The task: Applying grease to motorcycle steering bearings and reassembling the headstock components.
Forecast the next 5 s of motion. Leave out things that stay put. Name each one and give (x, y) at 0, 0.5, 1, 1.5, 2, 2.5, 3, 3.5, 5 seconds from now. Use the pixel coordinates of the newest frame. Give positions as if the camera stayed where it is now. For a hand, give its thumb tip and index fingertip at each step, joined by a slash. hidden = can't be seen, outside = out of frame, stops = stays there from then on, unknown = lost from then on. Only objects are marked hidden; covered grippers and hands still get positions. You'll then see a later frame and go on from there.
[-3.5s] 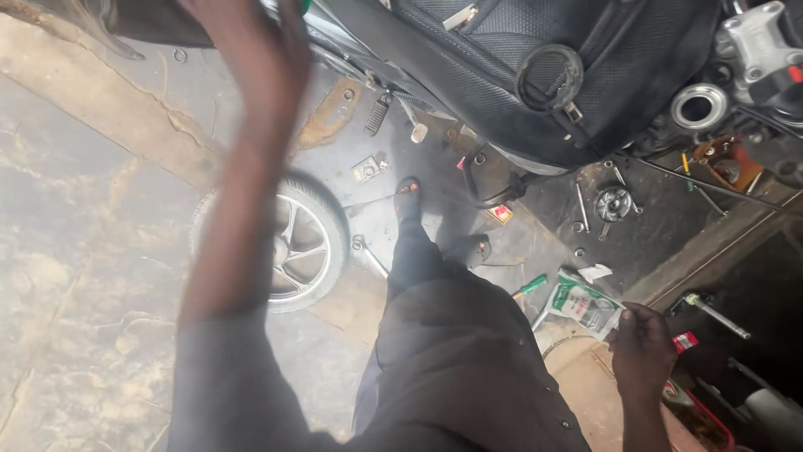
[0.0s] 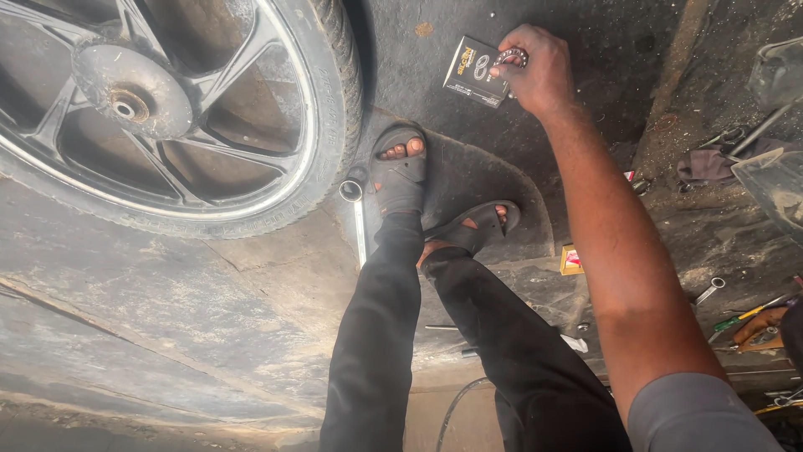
caged ball bearing ring: (511, 60) (545, 48) hidden hidden hidden hidden hidden hidden hidden
left hand: (392, 414)/(378, 388) (450, 192)/(435, 173) (434, 192)/(427, 172) (444, 186)/(428, 183) (444, 177)/(430, 182) (446, 330)/(452, 300) outside unknown
right hand: (495, 66)/(510, 46) outside/(548, 15) (534, 9)/(557, 2) (534, 30)/(554, 20) (544, 21)/(566, 16) (596, 63)/(597, 48) outside outside unknown

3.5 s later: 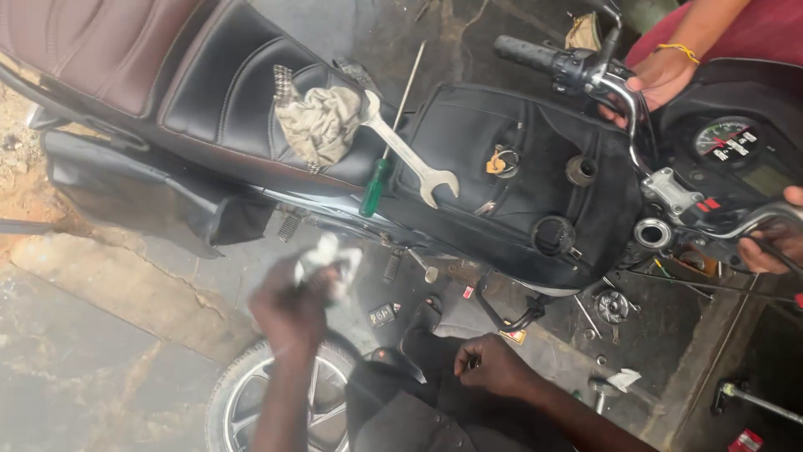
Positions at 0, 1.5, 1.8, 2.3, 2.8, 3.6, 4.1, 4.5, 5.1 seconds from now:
green and white grease pouch: (329, 266) (340, 65) stops
caged ball bearing ring: hidden (539, 226) (543, 208) (550, 201) (560, 189) (565, 188) (571, 193) (572, 196) (559, 210)
shiny steel bearing race: hidden (539, 226) (543, 208) (550, 201) (560, 189) (565, 188) (571, 193) (572, 196) (559, 210)
small white pouch cap: (329, 244) (357, 45) stops
left hand: (340, 263)/(319, 246) (508, 213)/(518, 214) (488, 197)/(500, 187) (527, 204)/(523, 203) (536, 197)/(534, 195) (549, 186)/(543, 192) (558, 191)/(557, 194) (557, 194)/(555, 197) (519, 185)/(528, 179)
right hand: (467, 382)/(467, 377) (532, 203)/(525, 215) (570, 190)/(545, 189) (582, 191)/(567, 176) (595, 184)/(578, 165) (610, 192)/(586, 167) (603, 190)/(594, 169) (610, 190)/(599, 174) (567, 212)/(564, 202)

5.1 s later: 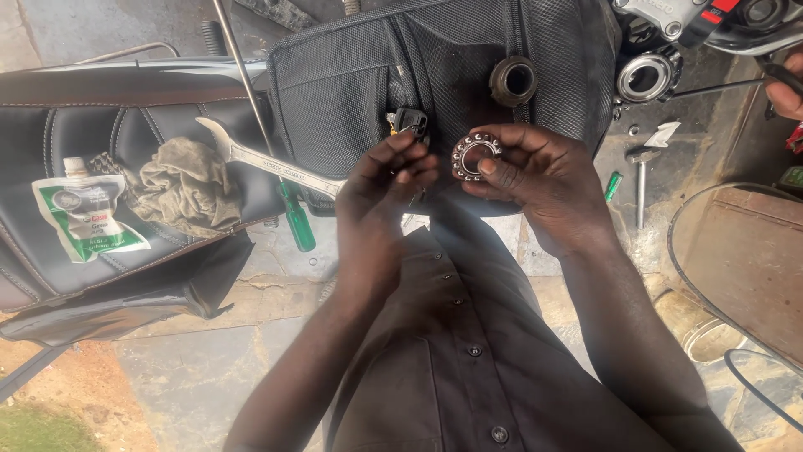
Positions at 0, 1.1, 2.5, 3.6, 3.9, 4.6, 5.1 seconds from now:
green and white grease pouch: (88, 216) (88, 216) (88, 216) (66, 212) (73, 198) (543, 326) (530, 271)
caged ball bearing ring: (477, 157) (466, 191) (469, 110) (477, 88) stops
shiny steel bearing race: (477, 157) hidden (469, 110) (477, 88) stops
small white pouch cap: (74, 166) (74, 166) (74, 166) (51, 177) (37, 171) (304, 225) (583, 280)
left hand: (407, 167)/(414, 141) (467, 179)/(504, 124) (193, 193)/(188, 180) (127, 205)/(42, 218) (137, 212)/(81, 212) (512, 315)/(548, 278) (523, 252)/(524, 230)
right hand: (487, 160)/(480, 131) (469, 191)/(461, 165) (475, 121)/(480, 91) (431, 185)/(441, 137) (390, 257)/(409, 222) (564, 330)/(566, 306) (570, 291)/(583, 269)

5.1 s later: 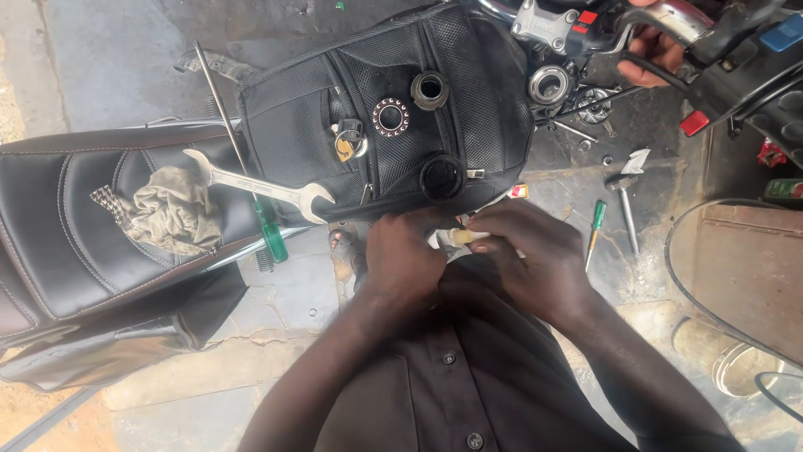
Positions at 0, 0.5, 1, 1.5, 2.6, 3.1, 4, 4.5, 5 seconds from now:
green and white grease pouch: (442, 241) (428, 233) (433, 235) (439, 281) (445, 282) (452, 285) stops
small white pouch cap: (477, 237) (458, 281) (477, 298) hidden (637, 118) (642, 124) (645, 109) hidden hidden
left hand: (446, 235)/(445, 218) (422, 235)/(429, 214) (432, 229)/(425, 225) (459, 271)/(449, 260) (456, 279)/(448, 258) (462, 280)/(455, 258) stops
right hand: (470, 249)/(474, 228) (462, 282)/(461, 227) (484, 287)/(469, 230) (609, 134)/(588, 88) (619, 124)/(592, 68) (630, 130)/(592, 87) (631, 115)/(610, 63) (664, 101)/(637, 67) (652, 106)/(612, 70)

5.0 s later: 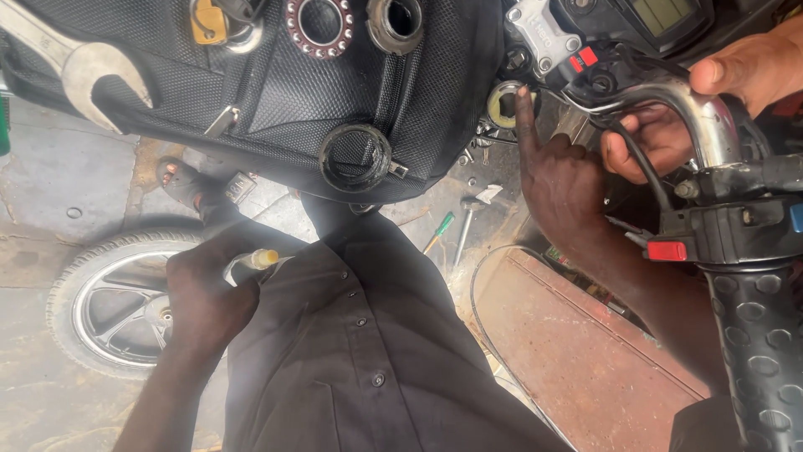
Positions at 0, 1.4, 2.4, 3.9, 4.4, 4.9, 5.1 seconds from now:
green and white grease pouch: (238, 269) (304, 232) (295, 229) (283, 240) (281, 249) (279, 254) (276, 254)
small white pouch cap: hidden hidden hidden (525, 174) (512, 171) (515, 172) (529, 152)
left hand: (251, 270)/(258, 238) (321, 222)/(325, 201) (299, 226)/(297, 215) (277, 241)/(283, 231) (283, 239)/(282, 233) (288, 247)/(287, 239) (279, 254)/(285, 238)
right hand: (540, 155)/(531, 94) (411, 286)/(392, 196) (494, 175)/(525, 97) (521, 163)/(507, 118) (494, 180)/(481, 125) (518, 156)/(503, 104) (511, 165)/(509, 109)

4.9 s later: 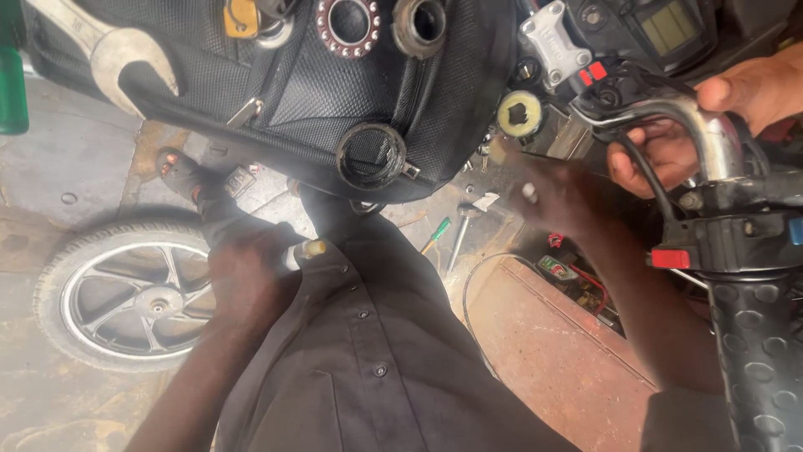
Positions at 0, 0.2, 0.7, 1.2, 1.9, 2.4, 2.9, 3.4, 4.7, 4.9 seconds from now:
green and white grease pouch: (292, 257) (290, 257) (281, 262) (269, 249) (118, 266) outside outside outside stops
caged ball bearing ring: (348, 21) (348, 21) (348, 21) (348, 21) (348, 21) (348, 21) (336, 16) (351, 149) (468, 92) (466, 94)
small white pouch cap: (528, 191) (546, 174) (561, 176) (446, 207) outside outside outside hidden hidden hidden
left hand: (296, 249)/(296, 241) (287, 256)/(294, 240) (281, 259)/(292, 242) (287, 252)/(267, 225) (152, 296)/(147, 229) outside outside (256, 81)/(277, 13) (490, 63)/(484, 56) (486, 60)/(480, 50)
right hand: (528, 173)/(517, 123) (521, 182)/(525, 129) (551, 160)/(549, 123) (488, 243)/(485, 181) (169, 268)/(171, 172) (267, 49)/outside (300, 49)/outside (364, 160)/(356, 74) (507, 148)/(520, 150) (497, 142)/(514, 154)

